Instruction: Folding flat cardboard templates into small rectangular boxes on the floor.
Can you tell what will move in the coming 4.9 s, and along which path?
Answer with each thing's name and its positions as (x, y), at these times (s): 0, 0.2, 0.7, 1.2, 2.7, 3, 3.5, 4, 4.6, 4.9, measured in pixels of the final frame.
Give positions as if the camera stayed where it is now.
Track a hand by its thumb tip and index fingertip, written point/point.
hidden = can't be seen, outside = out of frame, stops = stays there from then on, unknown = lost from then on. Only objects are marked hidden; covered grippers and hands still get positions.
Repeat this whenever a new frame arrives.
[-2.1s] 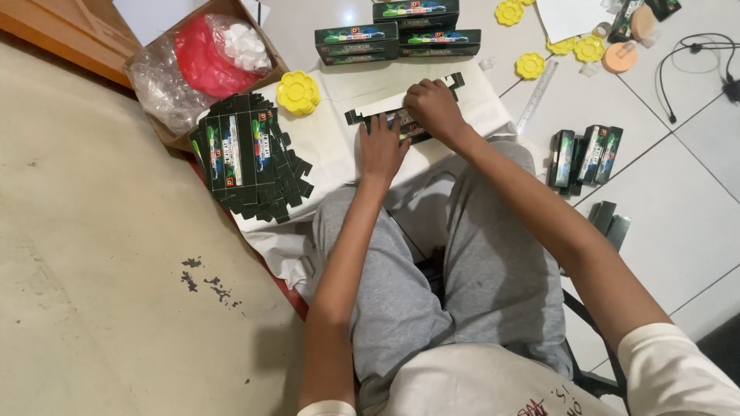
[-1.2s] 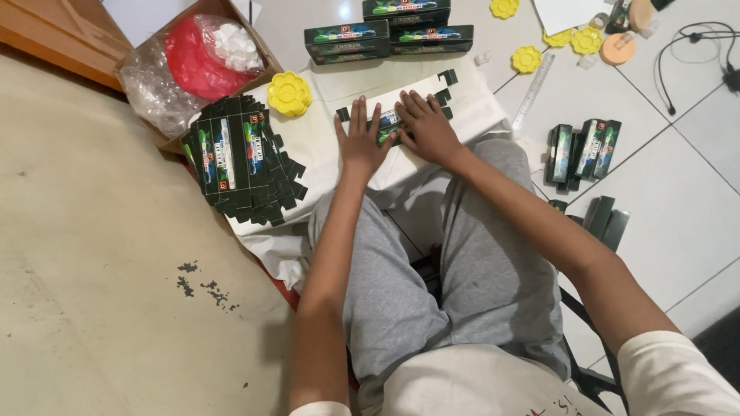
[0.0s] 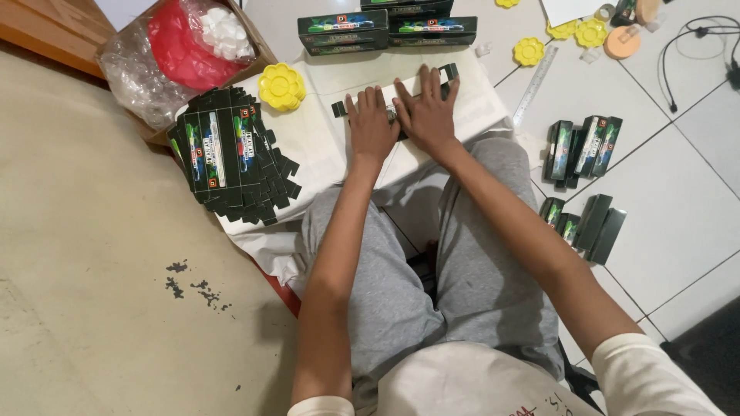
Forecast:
left hand: (395, 117)/(374, 87) (401, 112)/(373, 88) (398, 109)/(382, 83) (399, 106)/(396, 79) (396, 121)/(389, 90) (401, 119)/(387, 88) (398, 118)/(389, 89) (380, 121)/(364, 96) (388, 121)/(385, 92) (392, 120)/(385, 92)
right hand: (395, 101)/(398, 78) (412, 92)/(419, 70) (401, 104)/(403, 76) (400, 107)/(407, 76) (397, 108)/(395, 82) (416, 97)/(419, 74) (397, 111)/(396, 84) (397, 109)/(397, 84) (397, 109)/(398, 87) (394, 110)/(392, 85)

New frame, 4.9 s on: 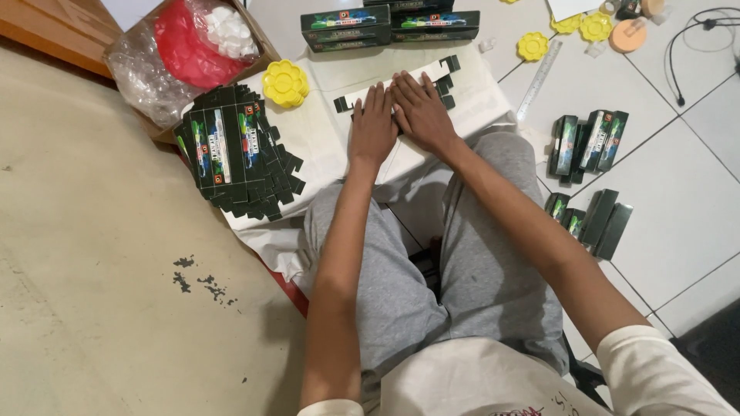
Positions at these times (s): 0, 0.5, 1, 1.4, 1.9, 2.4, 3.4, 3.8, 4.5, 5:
left hand: (393, 117)/(385, 89) (396, 115)/(384, 89) (395, 116)/(384, 88) (394, 113)/(383, 87) (367, 109)/(350, 104) (394, 105)/(392, 76) (395, 110)/(383, 84) (398, 105)/(392, 80) (355, 116)/(335, 89) (398, 108)/(391, 83)
right hand: (395, 107)/(393, 81) (417, 88)/(417, 73) (397, 104)/(393, 79) stops

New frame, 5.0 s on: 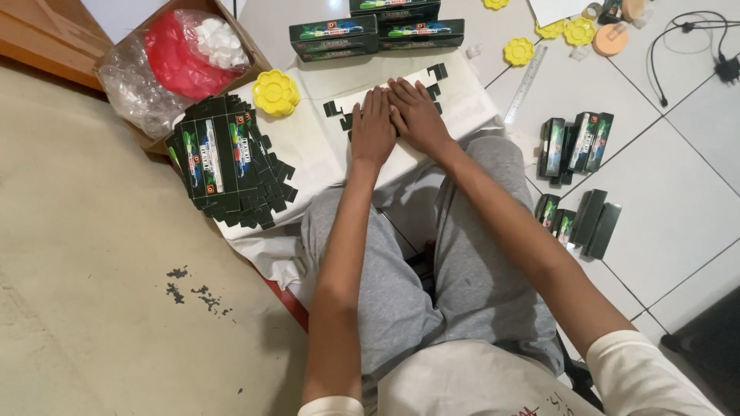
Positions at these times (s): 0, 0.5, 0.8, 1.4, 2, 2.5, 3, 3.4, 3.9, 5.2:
left hand: (389, 115)/(381, 91) (392, 118)/(378, 92) (392, 119)/(378, 91) (386, 117)/(382, 93) (379, 124)/(352, 102) (382, 111)/(370, 88) (400, 110)/(382, 93) (399, 110)/(380, 90) (391, 113)/(382, 90) (380, 122)/(372, 93)
right hand: (392, 108)/(387, 89) (412, 94)/(409, 81) (406, 96)/(407, 74) (387, 111)/(381, 93) (393, 105)/(387, 87) (391, 106)/(386, 85) (391, 106)/(386, 91) (418, 92)/(419, 76) (390, 106)/(385, 89) (388, 116)/(381, 89)

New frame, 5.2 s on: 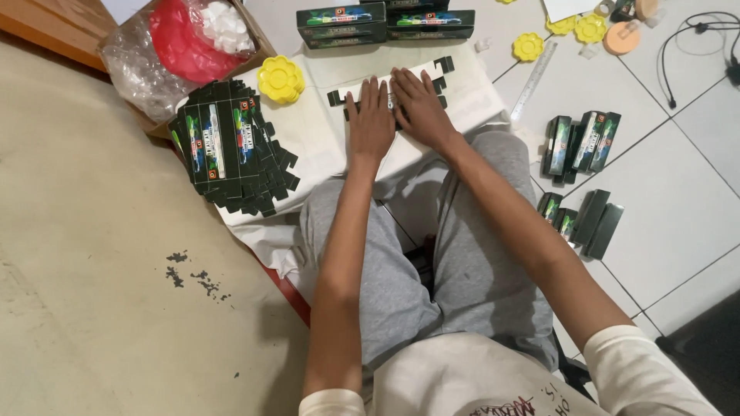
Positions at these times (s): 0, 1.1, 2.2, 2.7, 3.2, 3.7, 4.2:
left hand: (388, 112)/(381, 82) (401, 112)/(380, 83) (369, 115)/(351, 90) (383, 115)/(380, 83) (394, 110)/(387, 84) (396, 108)/(382, 82) (395, 103)/(391, 79)
right hand: (397, 106)/(390, 78) (421, 87)/(421, 63) (399, 97)/(396, 82) (396, 100)/(390, 82) (396, 103)/(391, 80) (425, 86)/(428, 65) (397, 100)/(393, 80)

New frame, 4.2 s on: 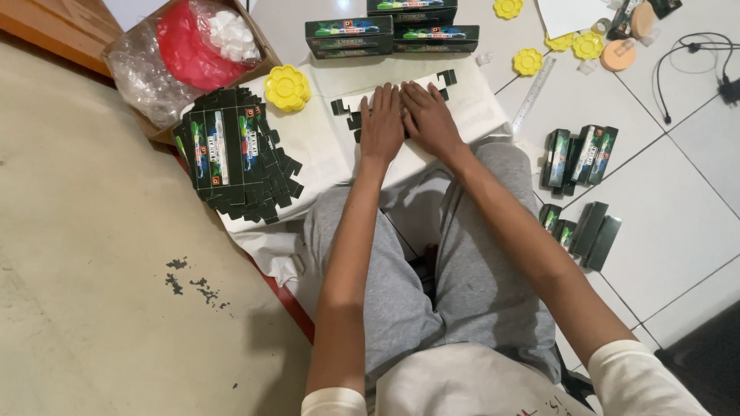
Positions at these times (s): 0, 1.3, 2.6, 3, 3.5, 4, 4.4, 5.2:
left hand: (399, 113)/(396, 90) (388, 125)/(384, 95) (398, 121)/(385, 96) (399, 113)/(397, 94) (377, 120)/(361, 98) (376, 122)/(365, 88) (391, 121)/(385, 95) (394, 117)/(385, 94)
right hand: (402, 110)/(398, 91) (406, 110)/(399, 92) (423, 91)/(418, 78) (405, 105)/(400, 92) (406, 105)/(401, 91) (407, 105)/(401, 93) (399, 108)/(396, 87) (426, 88)/(427, 75)

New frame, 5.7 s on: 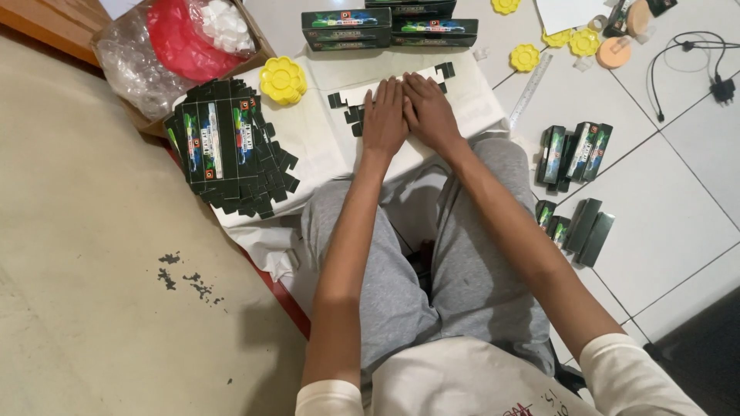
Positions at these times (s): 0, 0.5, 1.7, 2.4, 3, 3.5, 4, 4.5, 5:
left hand: (406, 103)/(397, 81) (362, 113)/(338, 100) (396, 113)/(384, 88) (401, 106)/(396, 84) (362, 111)/(350, 97) (374, 115)/(362, 96) (376, 123)/(363, 103) (392, 125)/(379, 114) (399, 123)/(389, 104)
right hand: (406, 100)/(401, 81) (406, 99)/(403, 82) (432, 85)/(433, 75) (399, 100)/(394, 85) (405, 104)/(398, 87) (396, 105)/(393, 90) (406, 109)/(400, 92) (410, 85)/(407, 82) (414, 77)/(401, 58)

